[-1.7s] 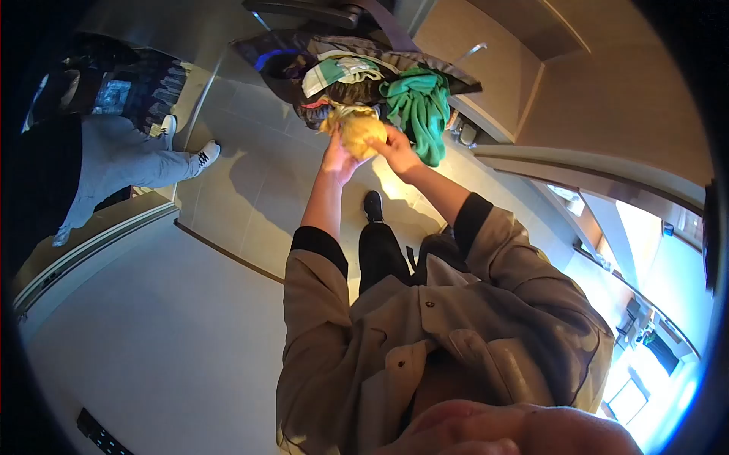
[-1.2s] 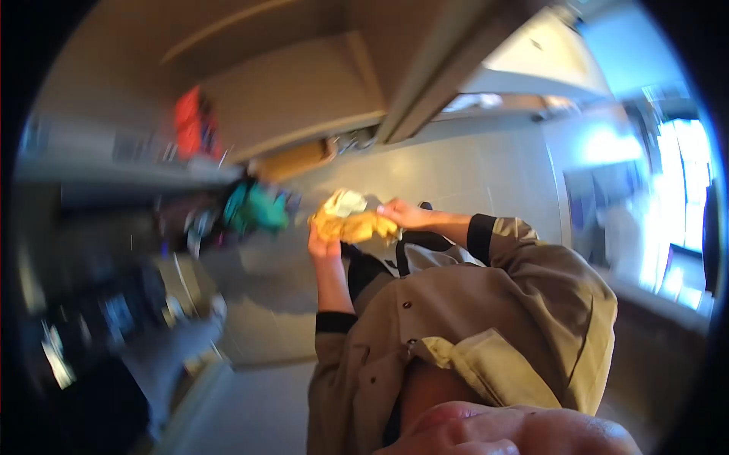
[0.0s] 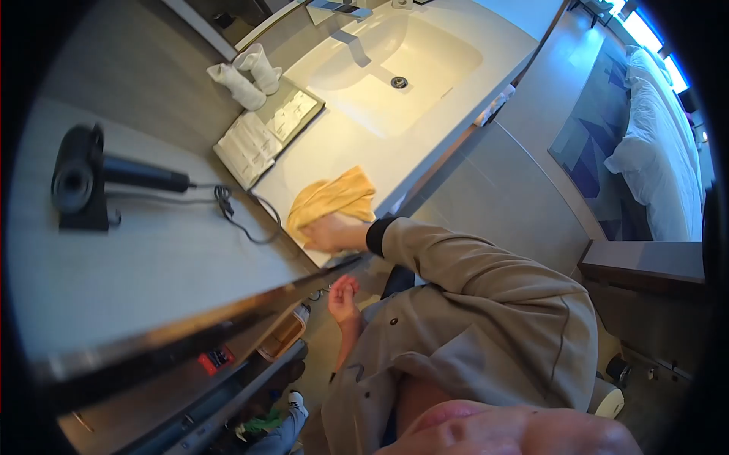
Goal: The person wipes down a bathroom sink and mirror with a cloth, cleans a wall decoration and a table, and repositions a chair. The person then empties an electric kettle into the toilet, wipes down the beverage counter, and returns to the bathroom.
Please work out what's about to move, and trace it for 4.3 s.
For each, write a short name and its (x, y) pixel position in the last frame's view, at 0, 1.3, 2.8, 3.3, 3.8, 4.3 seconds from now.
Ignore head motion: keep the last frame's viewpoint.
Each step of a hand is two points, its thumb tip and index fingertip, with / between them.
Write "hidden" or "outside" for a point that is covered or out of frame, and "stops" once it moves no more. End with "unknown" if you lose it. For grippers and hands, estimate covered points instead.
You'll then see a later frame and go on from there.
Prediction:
yellow cleaning cloth: (330, 202) (366, 72) (370, 34) (385, 41) (363, 17) (370, 14)
left hand: (348, 284)/(343, 275) (335, 169)/(334, 163) (335, 165)/(334, 165) stops
right hand: (306, 248)/(309, 233) (354, 91)/(353, 91) (353, 41)/(351, 44) (383, 17)/(384, 21) (358, 20)/(357, 12) (377, 12)/(372, 3)

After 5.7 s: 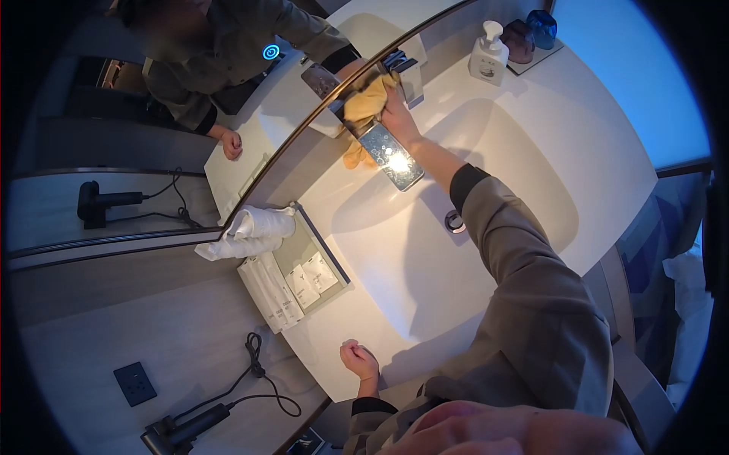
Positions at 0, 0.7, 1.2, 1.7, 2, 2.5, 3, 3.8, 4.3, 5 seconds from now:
yellow cleaning cloth: (364, 109) (341, 148) (334, 109) (328, 148) (377, 114) (405, 108) (400, 203) (405, 167) (407, 188) (373, 168)
right hand: (376, 111)/(371, 94) (319, 151)/(326, 130) (325, 102)/(336, 87) (306, 158)/(307, 132) (351, 102)/(351, 72) (393, 112)/(383, 98) (410, 207)/(391, 198) (357, 122)/(349, 110) (421, 164)/(398, 153) (347, 150)/(338, 137)

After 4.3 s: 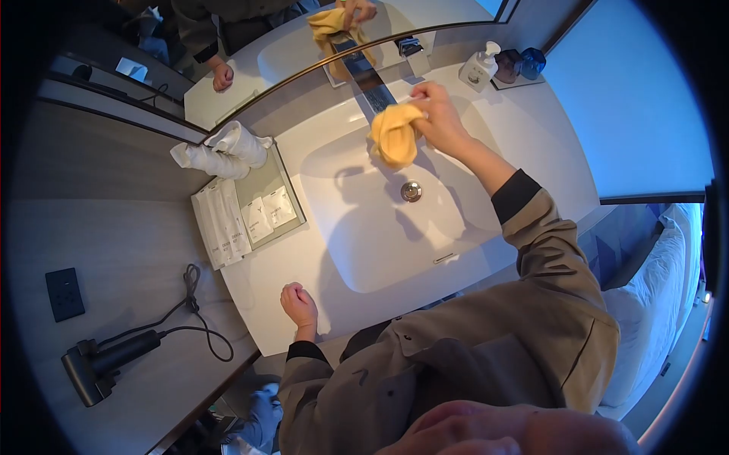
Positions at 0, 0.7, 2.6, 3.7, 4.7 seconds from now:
yellow cleaning cloth: (395, 133) (368, 114) outside (212, 1) outside
right hand: (413, 118)/(397, 104) (353, 93)/(347, 82) unknown

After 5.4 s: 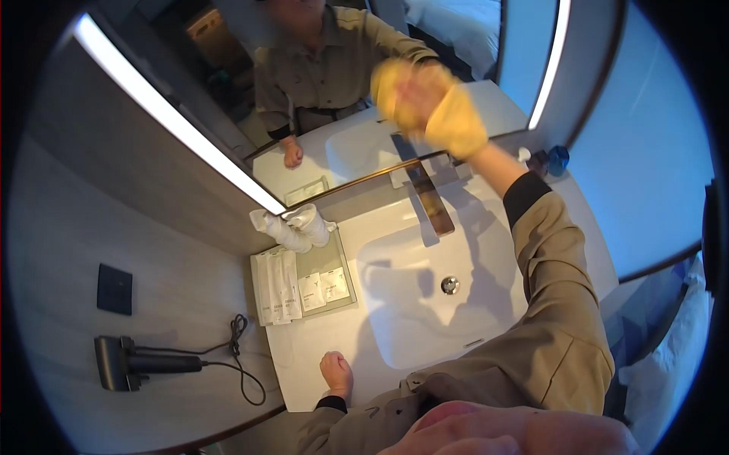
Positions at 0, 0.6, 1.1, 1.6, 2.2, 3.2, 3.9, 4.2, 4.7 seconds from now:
yellow cleaning cloth: (439, 111) (320, 117) (377, 175) (473, 155) (444, 157) (506, 135) (423, 152) (336, 190) (366, 226)
right hand: (410, 107)/(401, 86) (294, 125)/(273, 127) (363, 156)/(350, 157) (441, 159)/(426, 150) (420, 150)/(405, 137) (502, 126)/(518, 109) (407, 151)/(439, 131) (318, 190)/(335, 167) (388, 227)/(397, 203)

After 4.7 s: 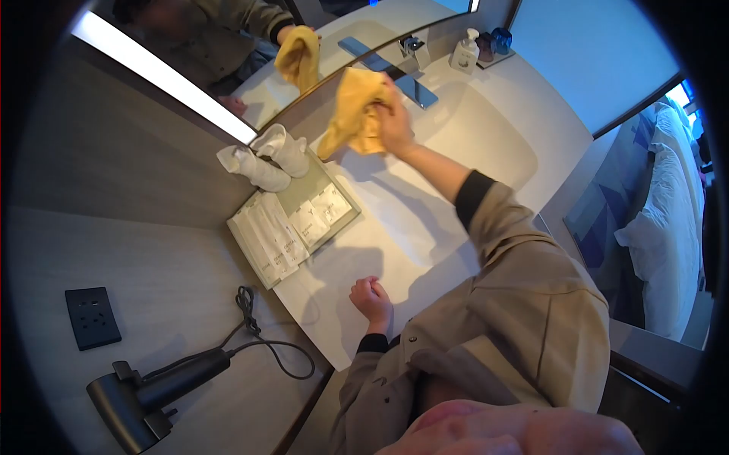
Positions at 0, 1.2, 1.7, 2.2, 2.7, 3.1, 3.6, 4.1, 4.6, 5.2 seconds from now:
yellow cleaning cloth: (355, 111) (402, 166) (412, 210) (450, 193) (505, 143) (539, 192) (453, 294) (466, 267) (591, 224) (638, 162)
left hand: (374, 282)/(376, 280) (372, 282)/(375, 280) (370, 284)/(373, 282) (369, 283)/(372, 282) (368, 285)/(372, 283) (368, 285)/(371, 284) (369, 282)/(370, 281) (368, 279)/(367, 279) (356, 277)/(353, 279) (623, 172)/(624, 173)
right hand: (379, 105)/(382, 78) (405, 165)/(398, 163) (417, 210)/(402, 199) (451, 179)/(435, 174) (504, 135)/(496, 133) (539, 183)/(533, 191) (463, 303)/(450, 302) (457, 283)/(442, 277) (603, 204)/(600, 204) (647, 175)/(640, 169)

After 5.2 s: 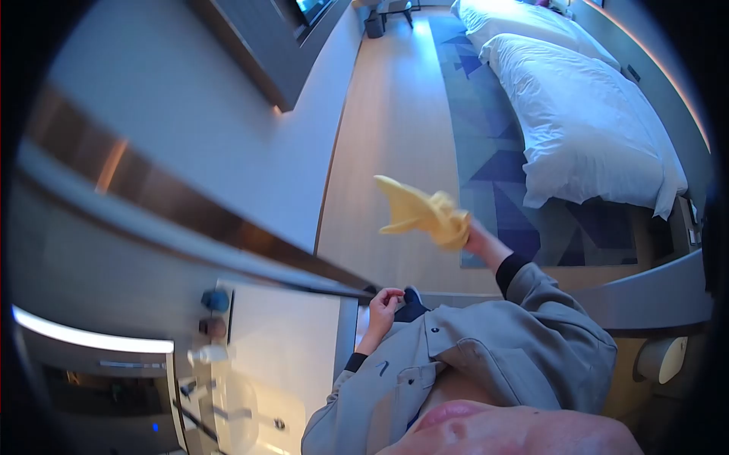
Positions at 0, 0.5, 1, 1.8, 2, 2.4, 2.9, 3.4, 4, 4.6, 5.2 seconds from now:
yellow cleaning cloth: (427, 214) (407, 128) (368, 42) (307, 43) (315, 37) (326, 27) (334, 19) (345, 4) outside outside outside
left hand: (396, 295)/(401, 292) (384, 120)/(382, 119) (366, 43)/(368, 40) (313, 51)/(314, 50) (317, 57)/(318, 57) (327, 44)/(328, 44) (339, 32)/(340, 32) (347, 13)/(348, 12) (359, 5)/(359, 5) outside outside
right hand: (456, 210)/(441, 214) (416, 118)/(417, 122) (365, 44)/(358, 47) (301, 45)/(297, 44) (308, 36)/(306, 34) (317, 29)/(317, 29) (326, 18)/(323, 17) (338, 4)/(337, 4) outside outside outside

